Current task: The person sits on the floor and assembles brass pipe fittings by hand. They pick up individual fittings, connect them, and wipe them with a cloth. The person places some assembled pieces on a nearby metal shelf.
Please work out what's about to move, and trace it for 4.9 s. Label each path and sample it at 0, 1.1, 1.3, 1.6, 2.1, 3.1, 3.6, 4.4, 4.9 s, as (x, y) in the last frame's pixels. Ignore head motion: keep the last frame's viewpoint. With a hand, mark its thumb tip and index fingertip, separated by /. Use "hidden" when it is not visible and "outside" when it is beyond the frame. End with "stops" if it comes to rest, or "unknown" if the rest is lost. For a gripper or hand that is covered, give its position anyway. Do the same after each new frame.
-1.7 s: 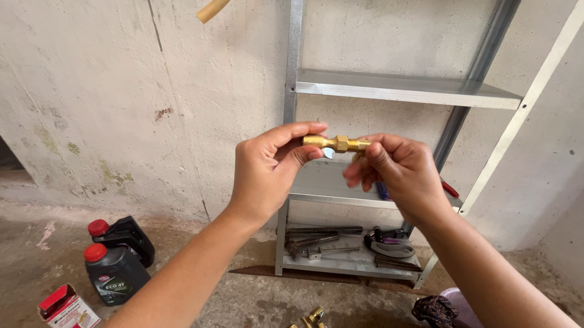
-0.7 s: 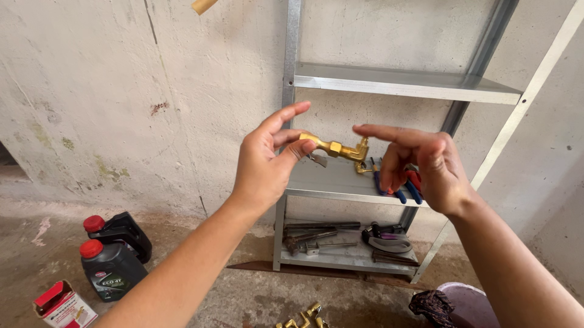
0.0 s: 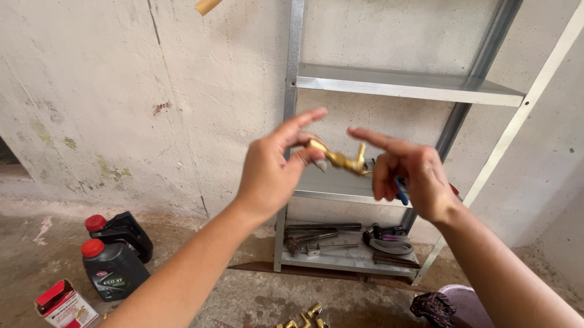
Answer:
brass valve and elbow assembly: (337, 159) (338, 157) (345, 155) (335, 152) (336, 145) (340, 158) (318, 178) (355, 159) (357, 161)
left hand: (314, 155)/(322, 117) (322, 148)/(323, 133) (324, 150)/(329, 141) (314, 145)/(320, 135) (317, 140)/(319, 127) (322, 152)/(325, 141) (305, 168)/(307, 164) (308, 180)/(308, 169) (306, 164)/(305, 156)
right hand: (415, 150)/(355, 137) (373, 157)/(367, 138) (359, 166)/(365, 164) (359, 171)/(350, 162) (367, 162)/(374, 152) (355, 182)/(348, 198) (330, 194)/(325, 188) (360, 160)/(362, 161) (360, 168)/(358, 165)

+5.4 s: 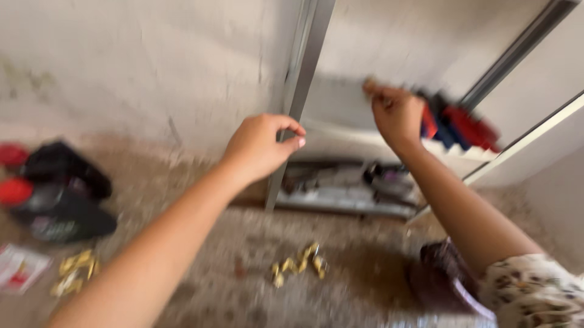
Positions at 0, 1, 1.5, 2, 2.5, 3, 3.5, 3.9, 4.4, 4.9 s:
brass valve with silver lever: (311, 250) (302, 245) (303, 209) (308, 199) (271, 189) (338, 211) (419, 237) (421, 237) (449, 248) (435, 240)
brass elbow fitting: (303, 263) (303, 263) (303, 263) (303, 263) (288, 259) (312, 226) (445, 218) (435, 239) (437, 226) (438, 213)
dark patterned cloth: (442, 258) (442, 258) (442, 258) (442, 258) (442, 258) (442, 258) (442, 258) (453, 245) (457, 246) (470, 243)
left hand: (304, 142)/(301, 131) (273, 244)/(276, 201) (302, 215)/(301, 205) (311, 180)/(310, 199) (288, 192)/(280, 197) (298, 208)/(299, 199) (434, 223)/(428, 221) (427, 245)/(421, 245) (451, 254)/(441, 246) (434, 215)/(437, 218)
right hand: (376, 95)/(369, 86) (306, 247)/(301, 241) (307, 211)/(306, 198) (327, 191)/(328, 186) (302, 262)/(296, 258) (314, 220)/(309, 215) (452, 225)/(443, 208) (460, 255)/(459, 241) (456, 243)/(458, 238) (471, 239)/(475, 232)

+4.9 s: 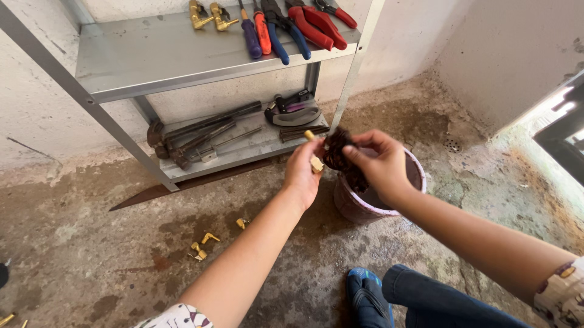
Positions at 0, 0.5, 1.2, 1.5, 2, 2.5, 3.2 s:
brass valve with silver lever: (316, 164) (312, 169) (305, 160) (306, 160) (306, 159) (203, 39) outside
brass elbow fitting: (310, 136) (307, 142) (298, 140) (300, 136) (312, 136) outside hidden
dark patterned cloth: (341, 155) (329, 162) (328, 162) (329, 169) (362, 189) (390, 228) hidden
left hand: (315, 139)/(322, 140) (298, 138)/(317, 151) (285, 138)/(301, 151) (287, 133)/(302, 149) (310, 133)/(311, 152) outside/(217, 29) outside
right hand: (346, 150)/(349, 142) (335, 170)/(332, 159) (340, 167)/(332, 157) (344, 174)/(333, 173) (367, 180)/(356, 175) outside unknown

